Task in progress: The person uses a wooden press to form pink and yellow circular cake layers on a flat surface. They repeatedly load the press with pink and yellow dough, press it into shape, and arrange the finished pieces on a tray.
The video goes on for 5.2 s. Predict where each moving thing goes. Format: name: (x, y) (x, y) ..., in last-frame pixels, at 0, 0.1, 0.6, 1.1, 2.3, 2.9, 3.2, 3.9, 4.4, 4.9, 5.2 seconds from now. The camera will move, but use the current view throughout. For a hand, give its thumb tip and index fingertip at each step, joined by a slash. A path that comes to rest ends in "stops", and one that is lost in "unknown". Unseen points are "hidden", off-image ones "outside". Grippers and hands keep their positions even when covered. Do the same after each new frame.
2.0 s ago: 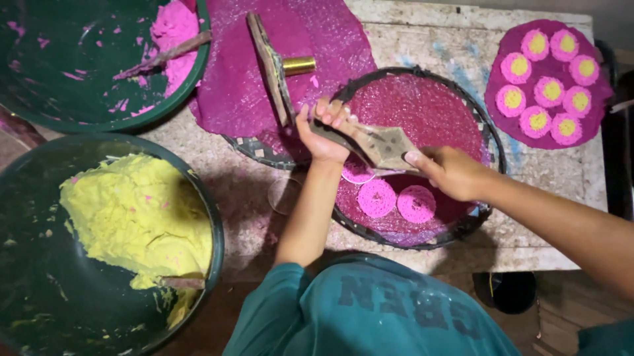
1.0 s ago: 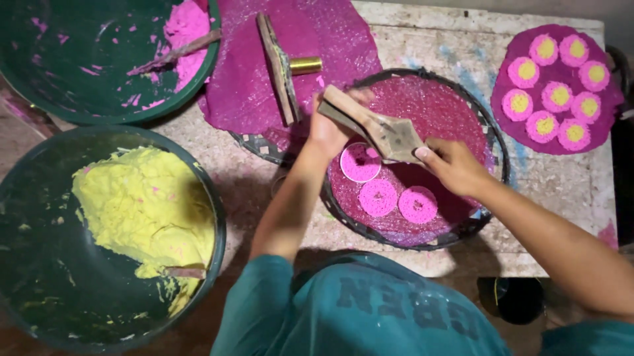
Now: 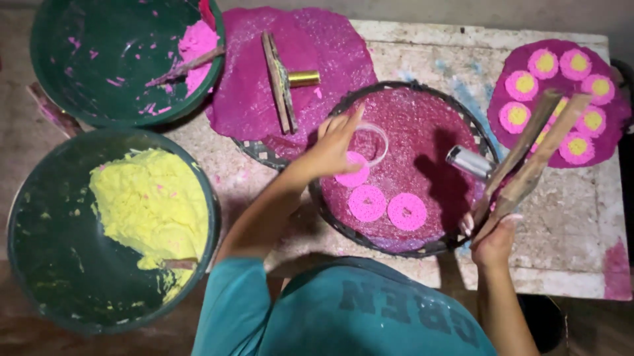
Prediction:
wooden press half with white plunger: (528, 173) (533, 162) (369, 336) (145, 312) outside (6, 137) outside outside outside outside (21, 84)
wooden press half with metal barrel: (495, 170) (496, 165) (327, 319) (13, 291) outside outside outside outside outside outside (11, 142)
white plastic ring: (367, 144) (372, 129) (338, 115) stops
green basin of pink dough: (127, 51) (127, 51) (127, 51) (127, 51) (127, 51) (124, 64) (121, 66) (88, 61) stops
wooden spatula with pink dough stains: (188, 66) (188, 66) (188, 66) (188, 66) (188, 66) (176, 108) (168, 111) (216, 104) (194, 152) (180, 163) (203, 154)
left hand: (363, 166)/(360, 102) (386, 159)/(388, 83) outside/(354, 317) (47, 316)/(79, 299) outside (34, 215)/(19, 198) outside outside outside outside (21, 131)/(17, 109)
right hand: (520, 216)/(484, 201) (511, 213)/(483, 200) (405, 332)/(392, 273) (154, 306)/(180, 281) (104, 110)/(87, 90) (137, 154)/(127, 136) (141, 136)/(134, 117) (173, 113)/(155, 97) (149, 168)/(124, 150) (133, 176)/(113, 164) (142, 180)/(145, 157)

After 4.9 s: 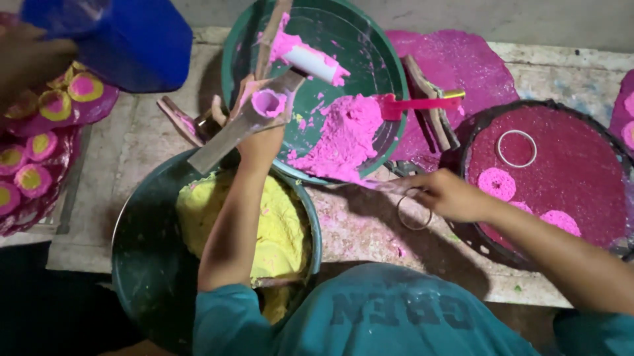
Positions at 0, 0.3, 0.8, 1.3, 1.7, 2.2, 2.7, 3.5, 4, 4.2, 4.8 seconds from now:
wooden press half with white plunger: (275, 44) (375, 109) (483, 145) (596, 174) (614, 173) (526, 85) (414, 67) outside (624, 246) (629, 205) outside
wooden press half with metal barrel: (263, 107) (341, 158) (431, 177) (535, 208) (553, 212) (493, 145) (408, 129) (510, 217) (562, 251) (575, 211) (633, 202)
wooden spatula with pink dough stains: (381, 185) (453, 182) (599, 228) outside outside (542, 206) (471, 168) (422, 150) stops
left hand: (290, 97)/(277, 89) (358, 149)/(354, 130) (439, 181)/(440, 164) (567, 213)/(560, 196) (572, 206)/(566, 184) (513, 142)/(500, 115) (427, 120)/(399, 97) (521, 232)/(520, 217) (590, 279)/(595, 257) (590, 229)/(590, 217) (451, 179)/(448, 164)
right hand: (415, 195)/(390, 183) (492, 199)/(474, 178) (572, 245)/(542, 208) outside outside (557, 222)/(549, 192) (492, 186)/(475, 163) outside (628, 270)/outside outside/(604, 230) outside

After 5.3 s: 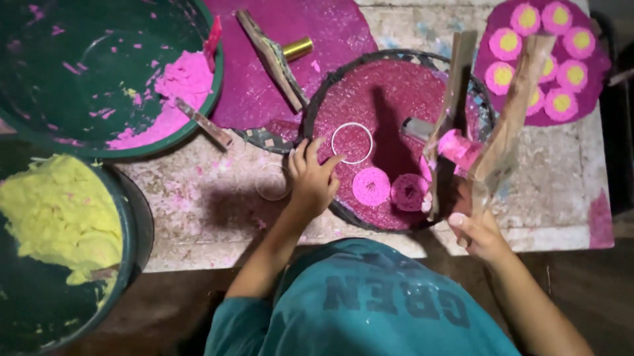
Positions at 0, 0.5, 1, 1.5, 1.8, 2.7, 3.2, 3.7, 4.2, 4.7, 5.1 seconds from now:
wooden press half with white plunger: (498, 148) (454, 159) (411, 159) (378, 140) (363, 147) (371, 141) (467, 115) (506, 128) (428, 130) (363, 99) (369, 93)
wooden press half with metal barrel: (441, 143) (406, 157) (369, 182) (356, 159) (346, 163) (356, 157) (419, 119) (457, 131) (389, 132) (348, 115) (357, 108)
white plastic ring: (352, 143) (346, 148) (340, 160) (340, 160) (340, 160) (340, 160) (347, 155) (356, 139) (350, 122) stops
left hand: (333, 178)/(340, 157) (337, 162)/(342, 140) (308, 120)/(323, 95) (290, 90)/(296, 88) (281, 95)/(288, 97) (294, 91)/(302, 95) (348, 176)/(348, 116) (359, 171)/(352, 106) (334, 75)/(366, 56) (266, 52)/(291, 60) (286, 55)/(299, 61)
right hand: (457, 220)/(455, 183) (446, 221)/(431, 197) (455, 186)/(419, 205) (423, 157)/(420, 185) (404, 162)/(414, 199) (407, 157)/(415, 186) (483, 153)/(450, 142) (510, 177)/(465, 152) (450, 163)/(425, 174) (394, 111)/(406, 144) (396, 103)/(408, 123)

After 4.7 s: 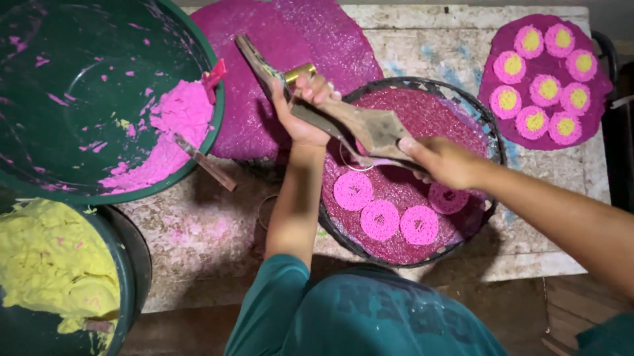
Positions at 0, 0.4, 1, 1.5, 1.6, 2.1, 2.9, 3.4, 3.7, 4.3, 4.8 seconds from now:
wooden press half with white plunger: (374, 131) (380, 123) (381, 125) (385, 107) (389, 106) (465, 116) outside outside outside outside outside
wooden press half with metal barrel: (359, 146) (368, 137) (370, 139) (370, 119) (374, 119) (437, 117) outside outside (240, 349) outside outside
white plastic ring: (358, 152) (358, 152) (358, 152) (358, 152) (358, 152) (363, 149) (403, 165) stops
wooden spatula with pink dough stains: (203, 161) (203, 161) (203, 161) (203, 161) (203, 161) (203, 161) (203, 161) (203, 161) (203, 161) (180, 136) (188, 55)
left hand: (273, 82)/(300, 91) (294, 83)/(308, 90) (297, 83)/(312, 88) (332, 95)/(357, 105) (337, 106)/(346, 99) (372, 170)/(354, 116) outside outside outside/(283, 347) (26, 233)/(26, 214) outside
right hand: (406, 142)/(416, 172) (408, 135)/(419, 151) (410, 133)/(423, 153) (415, 129)/(415, 130) (419, 127)/(420, 129) (478, 158)/(447, 153) outside/(459, 327) outside outside (179, 163)/(170, 140) (147, 80)/(156, 76)

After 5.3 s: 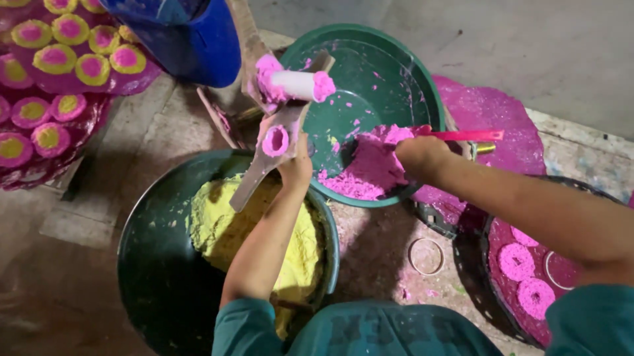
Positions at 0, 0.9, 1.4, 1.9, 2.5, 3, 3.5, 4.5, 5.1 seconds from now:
wooden press half with white plunger: (266, 77) (413, 147) (392, 148) (394, 158) (424, 159) (409, 137) (342, 101) (301, 34) (601, 265)
wooden press half with metal barrel: (275, 141) (364, 199) (349, 191) (354, 204) (367, 208) (364, 197) (318, 161) (297, 92) (431, 260)
wooden spatula with pink dough stains: (431, 148) (482, 181) (543, 229) (539, 234) (513, 221) (519, 204) (521, 201) (406, 159) (408, 183)
left hand: (300, 135)/(288, 122) (382, 202)/(375, 150) (369, 207)/(371, 190) (374, 205)/(378, 180) (372, 209)/(379, 166) (364, 191)/(364, 151) (343, 167)/(335, 138) (319, 101)/(300, 76) (455, 292)/(468, 266)
right hand: (411, 164)/(411, 161) (496, 196)/(473, 179) (551, 257)/(518, 225) (533, 260)/(501, 226) (488, 251)/(475, 227) (543, 239)/(525, 215) (496, 217)/(482, 189) (416, 179)/(404, 160) (602, 274)/(582, 217)

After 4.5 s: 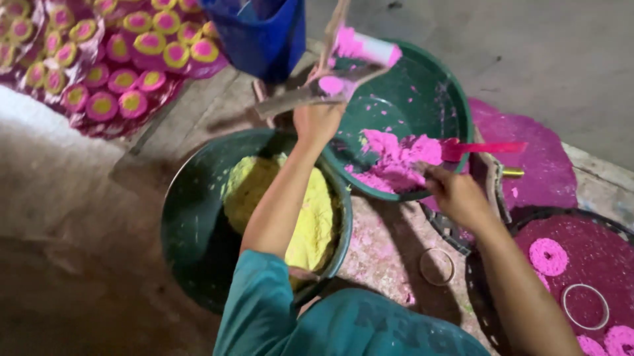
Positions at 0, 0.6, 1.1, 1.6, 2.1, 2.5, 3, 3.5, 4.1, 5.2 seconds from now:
wooden press half with white plunger: (342, 40) (581, 271) outside outside outside outside outside (619, 329) (623, 322) outside
wooden press half with metal barrel: (330, 88) (425, 256) outside outside outside outside (616, 348) (594, 334) (598, 325) outside
white plastic ring: (584, 307) (584, 307) (584, 307) (584, 307) (568, 329) (568, 330) (568, 330) (568, 330) (568, 330) (581, 323)
wooden spatula with pink dough stains: (421, 168) (419, 192) stops
left hand: (348, 98)/(335, 74) (443, 289)/(460, 269) outside outside (546, 325)/(555, 315) (611, 296)/outside (582, 254)/(595, 254) (547, 238)/(561, 246) (569, 232)/(579, 240) (582, 349)/(591, 295)
right hand: (427, 187)/(418, 167) (578, 277)/(570, 227) outside outside outside outside outside outside outside outside

